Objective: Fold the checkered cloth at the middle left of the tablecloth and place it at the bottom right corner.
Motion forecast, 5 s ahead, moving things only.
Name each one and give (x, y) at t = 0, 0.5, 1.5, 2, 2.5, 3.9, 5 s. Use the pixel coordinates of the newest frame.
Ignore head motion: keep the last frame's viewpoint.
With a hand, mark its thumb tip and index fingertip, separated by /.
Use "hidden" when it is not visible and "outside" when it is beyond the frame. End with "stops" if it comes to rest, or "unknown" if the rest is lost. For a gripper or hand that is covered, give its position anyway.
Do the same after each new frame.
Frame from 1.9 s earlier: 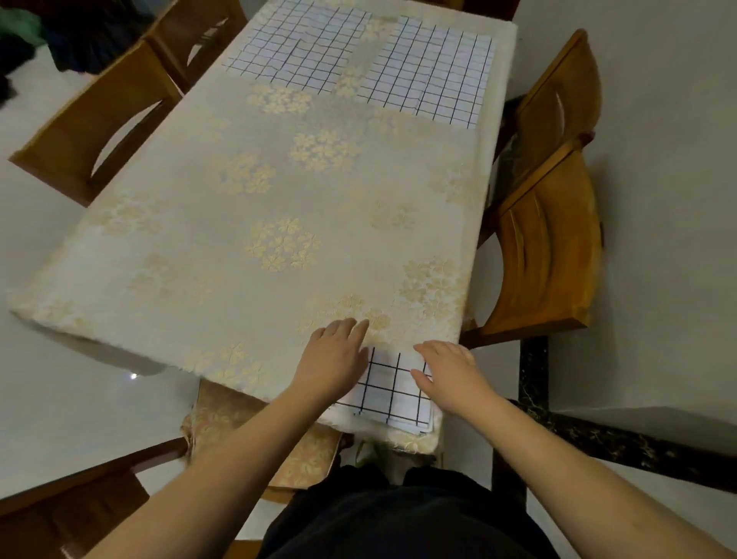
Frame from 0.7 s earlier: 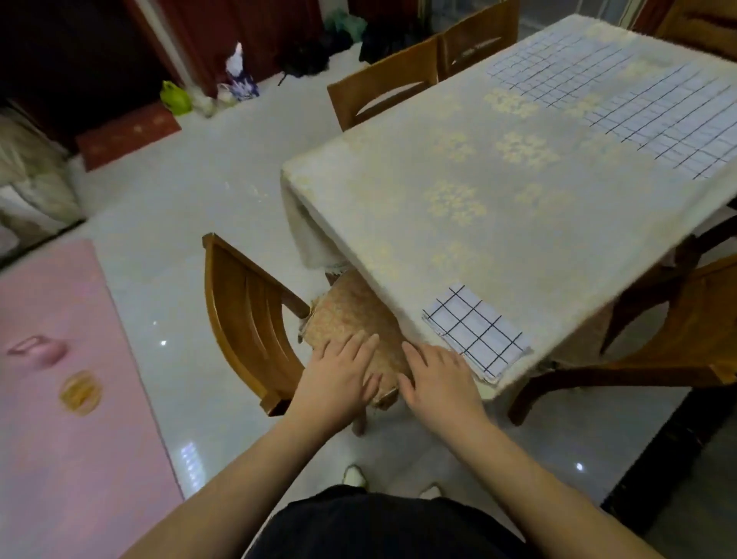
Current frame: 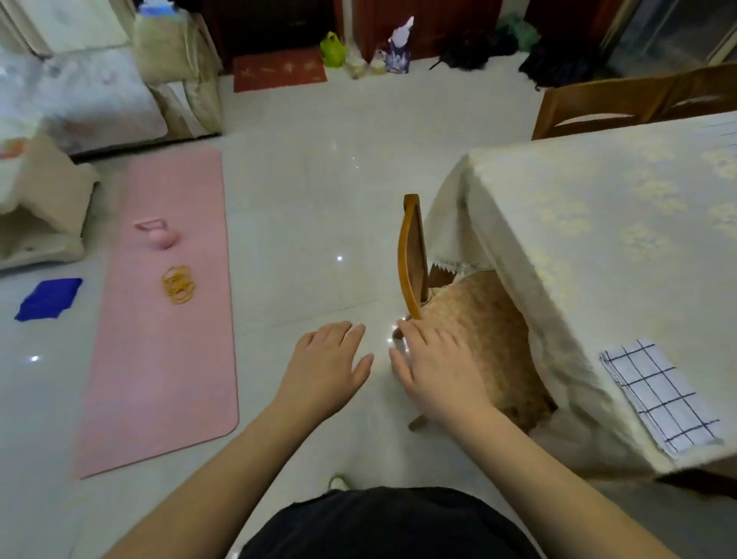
left hand: (372, 350)/(362, 319) (304, 312)/(304, 291) (294, 170)/(295, 161) (327, 100)/(330, 94) (387, 41)/(390, 49) outside/(549, 8) (636, 3)/(648, 10)
right hand: (389, 345)/(397, 317) (330, 315)/(339, 290) (310, 165)/(322, 165) (336, 102)/(349, 115) (404, 48)/(414, 66) outside/(556, 21) (648, 2)/(648, 20)

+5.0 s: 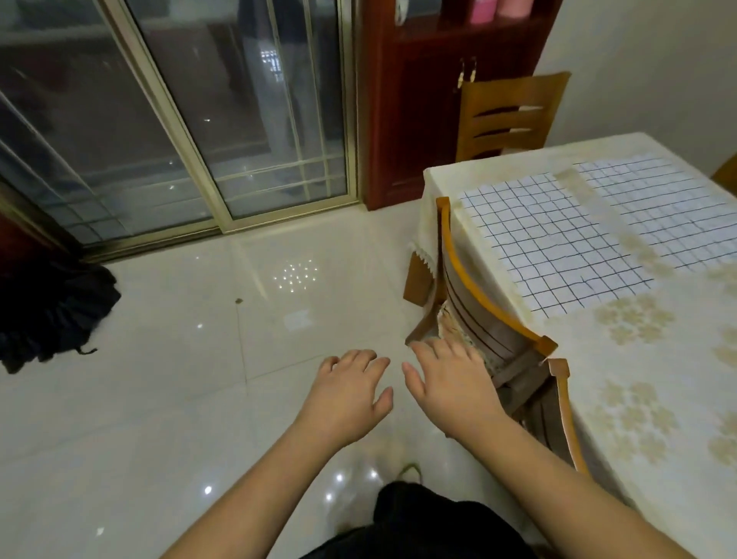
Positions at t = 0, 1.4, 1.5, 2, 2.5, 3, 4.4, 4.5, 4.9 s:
white checkered cloth: (553, 242) (553, 242) (553, 242) (553, 242) (553, 242) (543, 236) stops
left hand: (391, 383)/(388, 351) (464, 170)/(473, 174) (481, 170)/(495, 176) (515, 203)/(528, 204) (523, 214)/(531, 219) (511, 214)/(527, 214) (530, 199)/(535, 200) (535, 196)/(538, 201) (526, 194)/(522, 197)
right hand: (408, 365)/(421, 362) (478, 193)/(487, 205) (490, 197)/(499, 210) (522, 223)/(539, 221) (527, 233)/(543, 234) (515, 241)/(533, 238) (564, 246)/(564, 251) (562, 256)/(565, 257) (568, 257)/(571, 254)

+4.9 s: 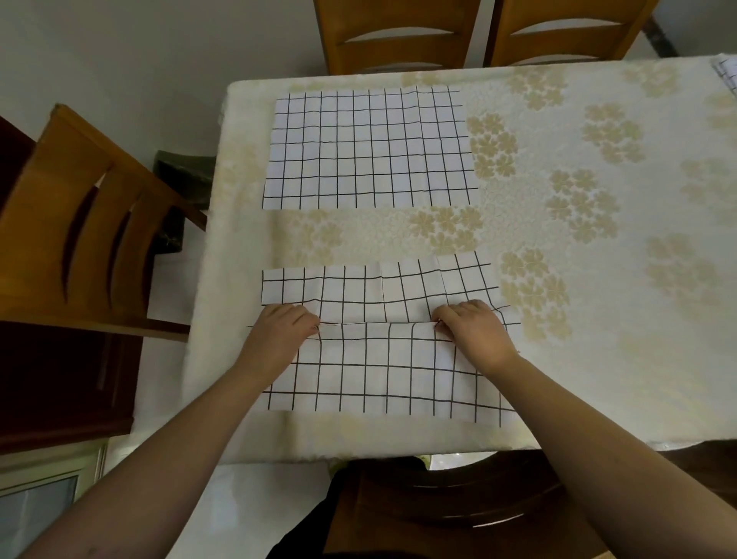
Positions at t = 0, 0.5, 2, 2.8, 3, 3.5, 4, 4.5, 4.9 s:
white checkered cloth: (380, 332) (369, 333) (381, 352) (389, 298) (381, 329) (377, 341) (379, 337) (377, 338) (378, 343)
left hand: (314, 327)/(311, 330) (285, 327)/(280, 328) (269, 337)/(268, 338) (261, 295)/(260, 299) (254, 305)/(251, 312) (254, 307)/(259, 281) (263, 347)/(261, 327) (251, 355)/(235, 357) (253, 351)/(249, 356)
right hand: (441, 326)/(442, 322) (463, 336)/(471, 330) (492, 339)/(490, 336) (532, 297)/(532, 298) (527, 307)/(527, 309) (491, 323)/(519, 294) (381, 376)/(383, 345) (354, 399)/(357, 361) (360, 404)/(362, 373)

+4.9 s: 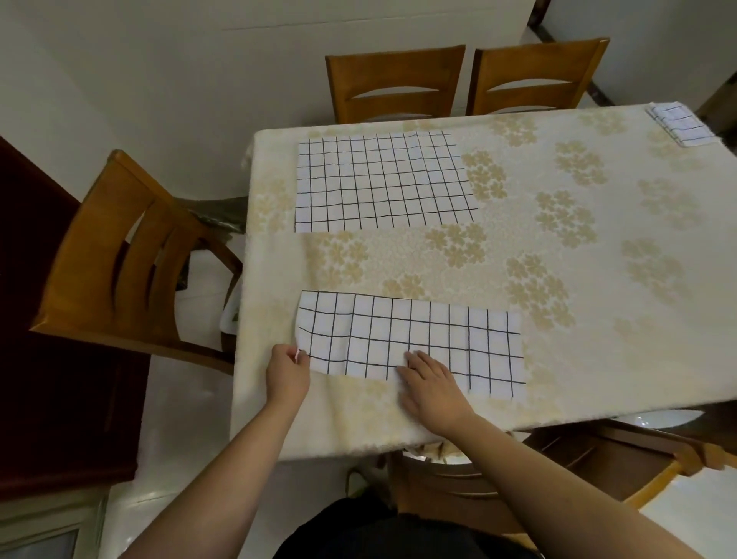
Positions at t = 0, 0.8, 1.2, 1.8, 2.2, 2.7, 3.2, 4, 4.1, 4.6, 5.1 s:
white checkered cloth: (409, 342) (434, 341) (462, 327) (475, 347) (467, 352) (469, 347) (461, 346) (455, 343) (456, 343) (454, 342) (469, 335)
left hand: (302, 353)/(297, 357) (386, 323)/(387, 319) (468, 341)/(470, 336) (411, 319)/(413, 313) (425, 303)/(413, 297) (412, 299)/(411, 302) (403, 299)/(404, 297) (397, 306)/(393, 311) (400, 317)/(400, 326) (404, 356)/(401, 352) (444, 334)/(440, 333)
right hand: (404, 393)/(400, 367) (437, 326)/(427, 328) (457, 310)/(472, 330) (518, 348)/(519, 358) (511, 358)/(514, 367) (514, 349)/(525, 364) (511, 349)/(522, 359) (501, 345)/(499, 333) (493, 347)/(484, 340) (478, 357)/(465, 352) (479, 345)/(467, 346)

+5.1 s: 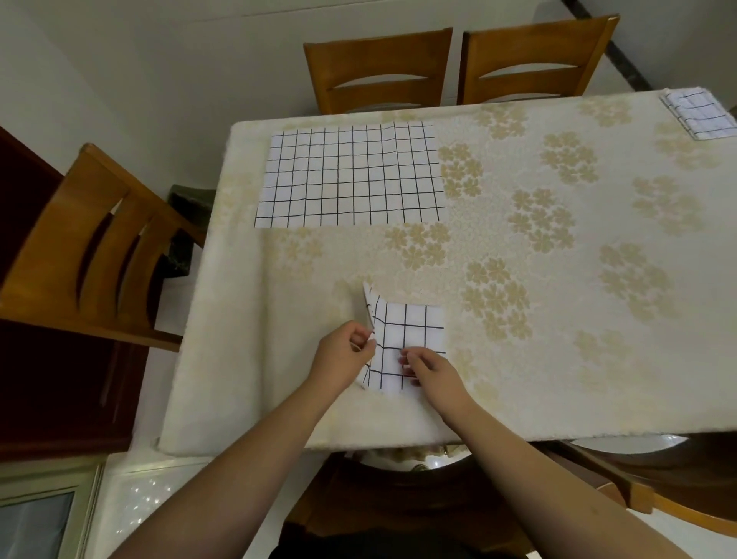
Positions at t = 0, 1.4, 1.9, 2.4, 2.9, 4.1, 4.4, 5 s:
white checkered cloth: (401, 342) (414, 351) (416, 356) (434, 371) (446, 360) (559, 524) outside outside
left hand: (373, 340)/(368, 340) (402, 314)/(404, 297) (413, 312)/(407, 305) (429, 336)/(433, 331) (403, 344)/(400, 325) (507, 451)/(510, 443) (645, 550)/(650, 555) outside
right hand: (412, 354)/(401, 354) (443, 344)/(451, 343) (462, 367)/(467, 371) (448, 374)/(454, 350) (486, 384)/(496, 391) outside outside outside

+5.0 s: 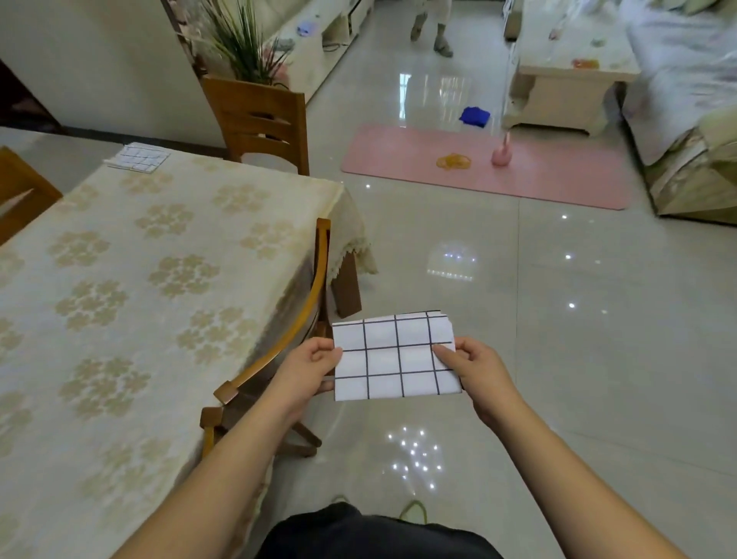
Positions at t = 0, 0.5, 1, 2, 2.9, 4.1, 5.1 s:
white checkered cloth: (395, 356) (396, 283) (404, 217) (399, 129) (347, 86) (285, 43) (220, 38)
left hand: (341, 347)/(345, 347) (357, 275)/(359, 273) (366, 210)/(370, 210) (372, 136)/(369, 139) (323, 90)/(323, 92) (269, 55)/(269, 57) (212, 46)/(213, 44)
right hand: (436, 349)/(434, 351) (430, 277)/(428, 281) (432, 207)/(433, 217) (418, 119)/(421, 119) (362, 76)/(362, 81) (291, 29)/(294, 36) (221, 30)/(222, 32)

